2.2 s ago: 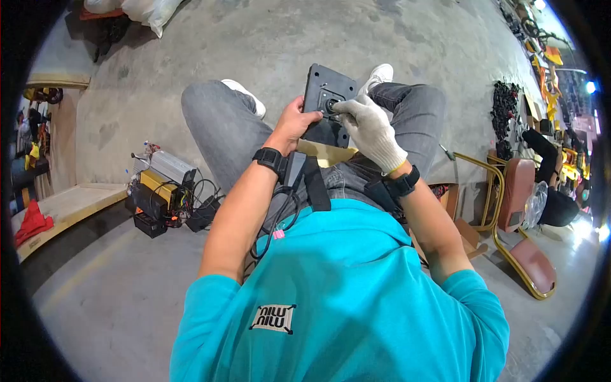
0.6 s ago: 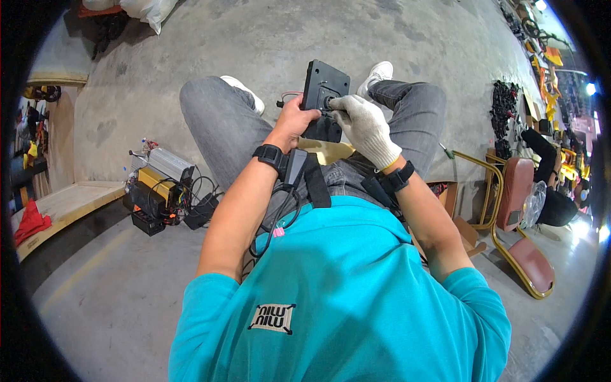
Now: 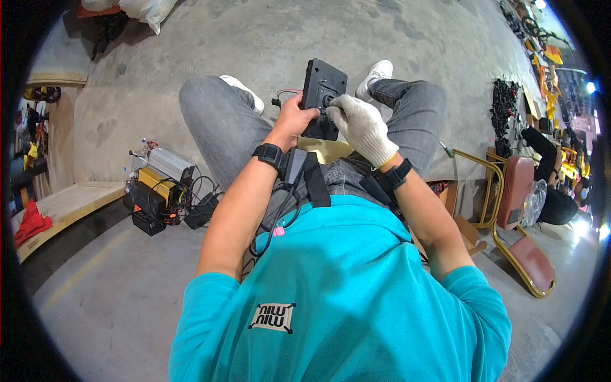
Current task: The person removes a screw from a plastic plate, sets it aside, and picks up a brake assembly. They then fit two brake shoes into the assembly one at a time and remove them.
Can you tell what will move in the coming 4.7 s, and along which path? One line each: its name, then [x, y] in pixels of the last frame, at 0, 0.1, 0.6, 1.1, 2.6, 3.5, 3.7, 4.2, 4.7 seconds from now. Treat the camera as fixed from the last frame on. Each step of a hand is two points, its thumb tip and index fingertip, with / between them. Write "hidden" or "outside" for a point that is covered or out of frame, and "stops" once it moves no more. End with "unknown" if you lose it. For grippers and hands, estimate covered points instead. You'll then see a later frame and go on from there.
right hand: [333, 114]/[337, 108] [332, 113]/[335, 103] [336, 113]/[340, 106] [336, 112]/[340, 106] [338, 109]/[340, 102] [328, 104]/[325, 98] [328, 107]/[325, 101] [332, 93]/[329, 102] [329, 103]/[329, 98]

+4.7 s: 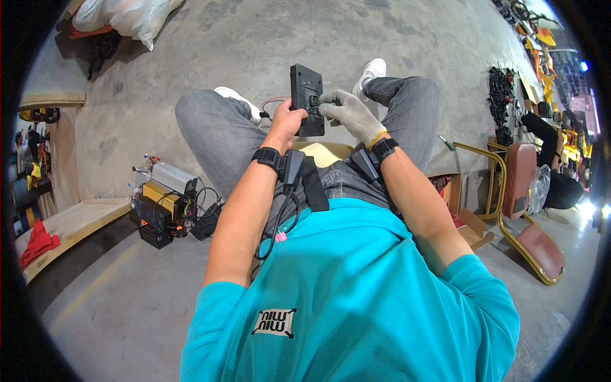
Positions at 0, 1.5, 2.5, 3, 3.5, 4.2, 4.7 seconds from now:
left hand: [305, 113]/[308, 105] [301, 94]/[301, 93] stops

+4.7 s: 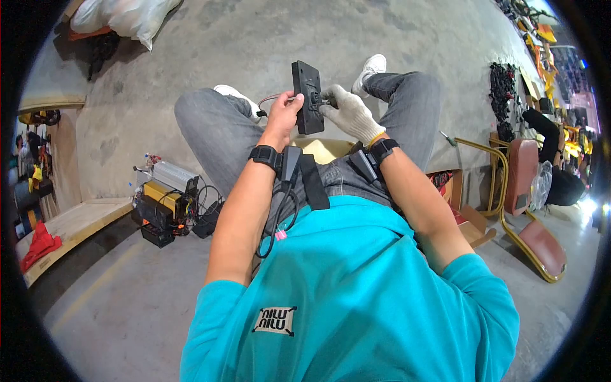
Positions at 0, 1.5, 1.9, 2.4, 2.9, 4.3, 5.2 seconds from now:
black rectangular plastic plate with wires: [308, 96] [308, 96] [309, 96] [304, 97] [266, 74] [258, 231] [254, 224]
small metal hex key: [323, 101] [322, 102] [321, 102] [319, 103] [336, 86] [313, 103] hidden
left hand: [303, 95]/[302, 94] [302, 93]/[303, 93] [303, 93]/[303, 92] [310, 101]/[302, 99] [276, 83]/[266, 81] [271, 242]/[273, 253] [258, 223]/[260, 227]
right hand: [324, 104]/[328, 96] [324, 105]/[327, 98] [324, 107]/[327, 100] [324, 106]/[328, 100] [340, 87]/[339, 92] [316, 102]/[321, 108] [317, 124]/[320, 126]

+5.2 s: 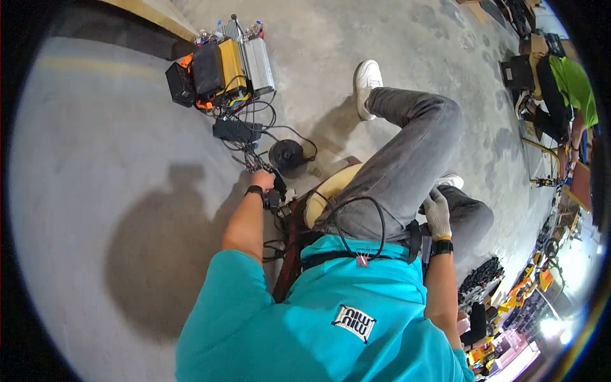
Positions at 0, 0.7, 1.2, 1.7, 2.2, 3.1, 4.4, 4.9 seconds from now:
small metal hex key: hidden hidden hidden hidden [505, 198] [414, 231] hidden hidden
round black drum brake assembly with lever: [286, 156] [286, 155] [286, 155] [286, 150] [314, 133] [489, 41] [482, 199] [479, 205]
left hand: [273, 179]/[270, 183] [306, 167]/[305, 157] [310, 164]/[307, 163] [308, 157]/[305, 153] [314, 113]/[315, 120] [552, 45]/[536, 42] [502, 166]/[495, 174] [491, 167]/[488, 171]
right hand: [425, 193]/[420, 194] [420, 195]/[420, 191] [419, 204]/[422, 200] [427, 198]/[428, 193] [506, 206]/[500, 203] [415, 232]/[410, 232] [486, 215]/[490, 203] [490, 210]/[479, 192]

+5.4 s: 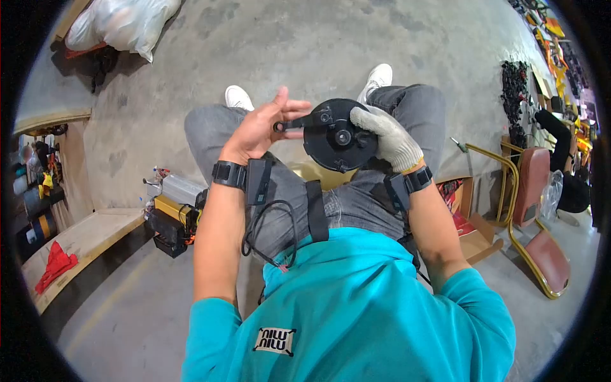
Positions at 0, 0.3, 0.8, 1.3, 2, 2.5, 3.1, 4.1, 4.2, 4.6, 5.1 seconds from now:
round black drum brake assembly with lever: [341, 135] [344, 141] [346, 134] [344, 127] [334, 119] [333, 126] [348, 141] stops
left hand: [283, 86]/[309, 105] [298, 111]/[320, 134] [307, 119]/[327, 121] [309, 114]/[330, 110] [300, 103]/[320, 101] [309, 104]/[326, 112] [330, 117]/[343, 129] [339, 119]/[349, 130] [340, 119]/[351, 129] [337, 121]/[349, 128] [335, 120]/[350, 126]

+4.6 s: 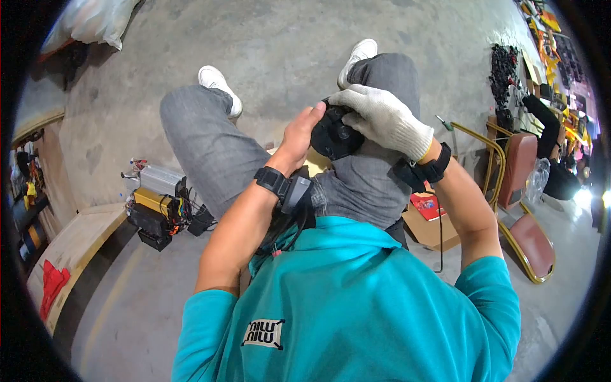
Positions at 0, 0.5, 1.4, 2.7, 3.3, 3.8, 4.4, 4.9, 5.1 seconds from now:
round black drum brake assembly with lever: [337, 131] [335, 131] [328, 132] [332, 125] [335, 124] [329, 130] [326, 135] stops
left hand: [321, 105]/[334, 112] [319, 105]/[336, 110] [314, 100]/[333, 115] [299, 96]/[317, 117] [304, 91]/[326, 107] [314, 102]/[329, 110] [310, 110]/[323, 114] [303, 119]/[316, 119] [302, 117]/[317, 117]
right hand: [350, 121]/[337, 101] [347, 119]/[338, 102] [342, 123]/[334, 107] [341, 111]/[342, 104] [354, 104]/[354, 95] [333, 96]/[335, 87] [326, 98]/[327, 89] [322, 101]/[324, 93] [321, 100]/[323, 93]

